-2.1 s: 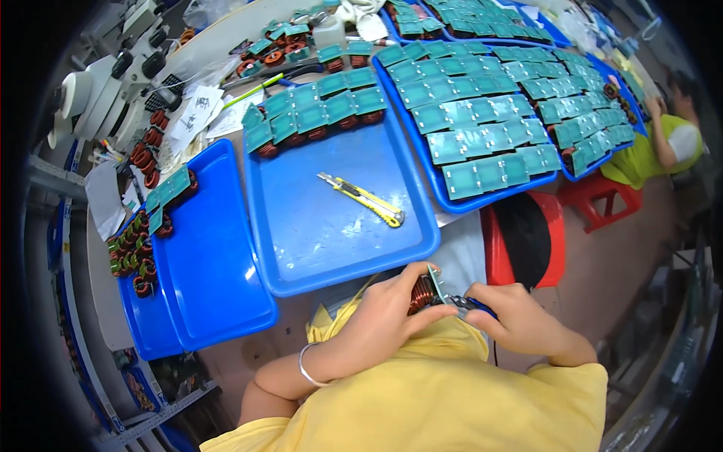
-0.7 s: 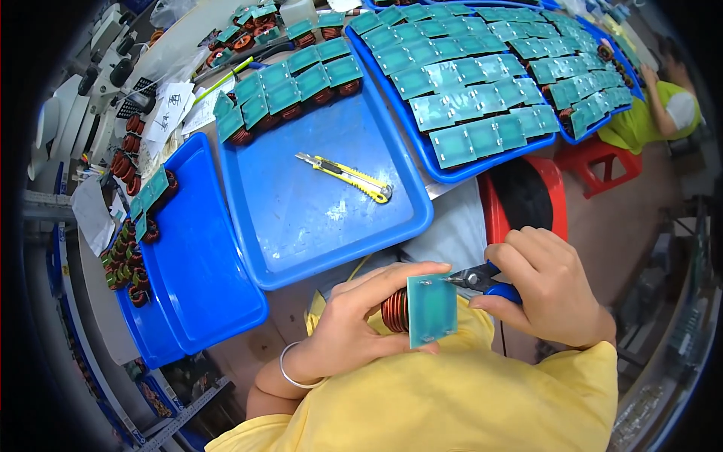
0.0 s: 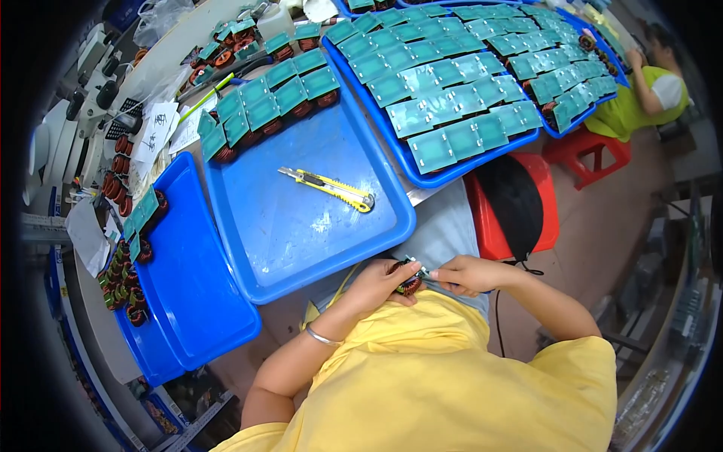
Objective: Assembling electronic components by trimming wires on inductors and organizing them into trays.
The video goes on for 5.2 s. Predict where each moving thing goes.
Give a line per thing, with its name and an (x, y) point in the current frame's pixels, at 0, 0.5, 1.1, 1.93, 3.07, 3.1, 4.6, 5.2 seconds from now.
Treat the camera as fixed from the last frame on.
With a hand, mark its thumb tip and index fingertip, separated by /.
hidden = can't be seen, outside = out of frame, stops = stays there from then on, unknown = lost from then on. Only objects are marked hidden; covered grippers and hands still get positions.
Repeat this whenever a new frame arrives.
blue-handled wire cutters: (434, 275) (464, 282) (457, 278) (417, 294) (362, 176) (355, 184) (445, 76) hidden
copper inductor on green board: (409, 277) (424, 307) (419, 305) (398, 291) (331, 112) stops
copper inductor on green board: (152, 202) (152, 202) (152, 202) (152, 202) (182, 208) (185, 218) (412, 83) hidden
left hand: (420, 268)/(421, 279) (435, 341)/(436, 275) (429, 340)/(433, 263) (393, 302)/(411, 283) (189, 229)/(172, 195) (193, 241)/(181, 196) (251, 210)/(262, 191) (160, 273)/(159, 271)
right hand: (433, 277)/(452, 290) (455, 304)/(470, 270) (450, 307)/(470, 269) (410, 323)/(376, 276) (355, 207)/(339, 179) (348, 223)/(335, 197) (416, 115)/(405, 66) outside

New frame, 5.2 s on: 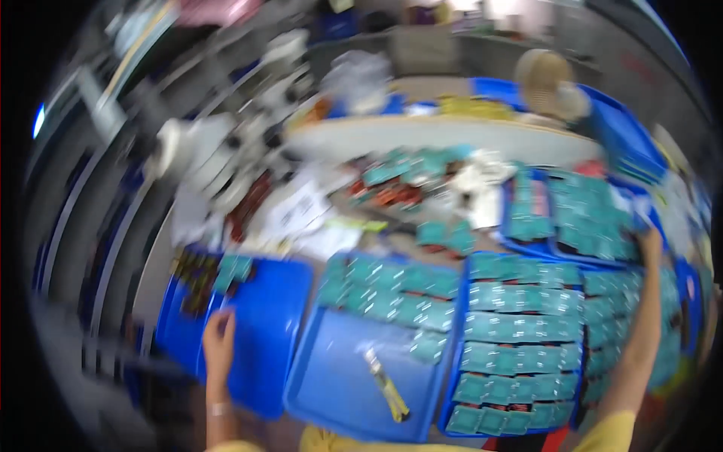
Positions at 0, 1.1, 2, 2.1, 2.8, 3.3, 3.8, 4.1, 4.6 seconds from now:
blue-handled wire cutters: hidden (422, 433) outside outside outside outside outside outside outside
copper inductor on green board: (225, 284) (340, 425) outside outside outside outside outside (319, 449) (332, 450)
left hand: (232, 319)/(232, 314) (341, 435)/(348, 404) outside/(365, 424) outside/(355, 425) outside/(355, 436) outside/(337, 448) outside/(347, 425) (287, 433)/(366, 424) outside/(353, 404)
right hand: (631, 234)/(641, 228) (384, 446)/(401, 422) outside/(383, 451) outside/(382, 451) outside outside outside outside outside

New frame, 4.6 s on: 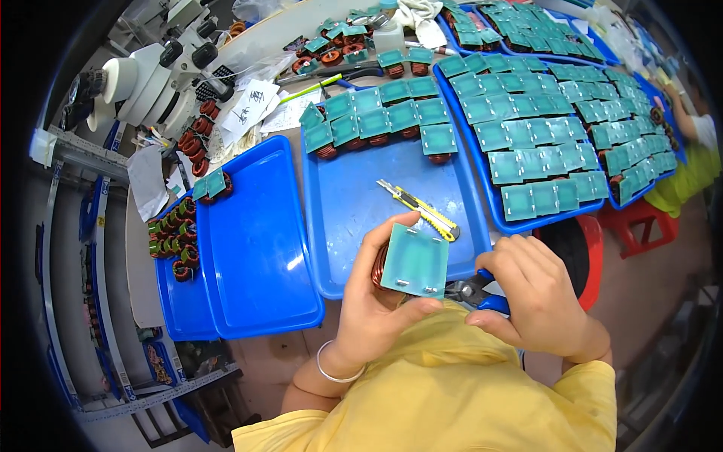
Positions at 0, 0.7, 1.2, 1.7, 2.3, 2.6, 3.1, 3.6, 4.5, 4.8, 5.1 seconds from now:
blue-handled wire cutters: (476, 293) (493, 314) (505, 322) (507, 315) (545, 300) (488, 290) (391, 150) (381, 161) (469, 224) (463, 263) (482, 221)
copper inductor on green board: (412, 262) (436, 293) (456, 299) (480, 286) (485, 298) (454, 295) (403, 143) stops
copper inductor on green board: (217, 183) (217, 183) (217, 183) (217, 183) (217, 183) (217, 183) (217, 183) (269, 195) (385, 227) (382, 235) (395, 248)
left hand: (446, 307)/(398, 213) (481, 341)/(426, 230) (478, 332)/(458, 251) (486, 316)/(487, 259) (502, 332)/(495, 264) (455, 316)/(456, 246) (228, 204)/(203, 185) (275, 227)/(262, 177) (369, 259)/(367, 214) (374, 266)/(377, 215) (358, 259)/(401, 225)
right hand: (462, 319)/(488, 268) (481, 338)/(516, 295) (489, 343)/(521, 307) (495, 330)/(508, 314) (511, 320)/(528, 290) (464, 331)/(471, 272) (411, 166)/(401, 134) (360, 186)/(362, 179) (396, 273)/(415, 227) (394, 278)/(415, 245) (426, 259)/(442, 221)

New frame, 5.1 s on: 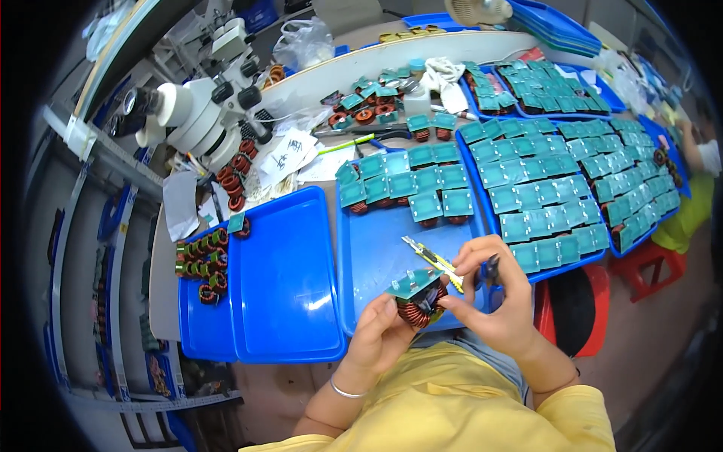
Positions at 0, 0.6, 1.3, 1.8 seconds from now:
blue-handled wire cutters: (491, 275) (550, 202) hidden hidden
copper inductor on green board: (419, 294) (528, 201) hidden hidden
left hand: (388, 300)/(424, 275) (376, 281)/(378, 261) (259, 256)/(254, 253) (260, 224)/(241, 223)
right hand: (444, 304)/(460, 274) (537, 220)/(536, 176) (605, 83)/(603, 71) (615, 99)/(611, 83)

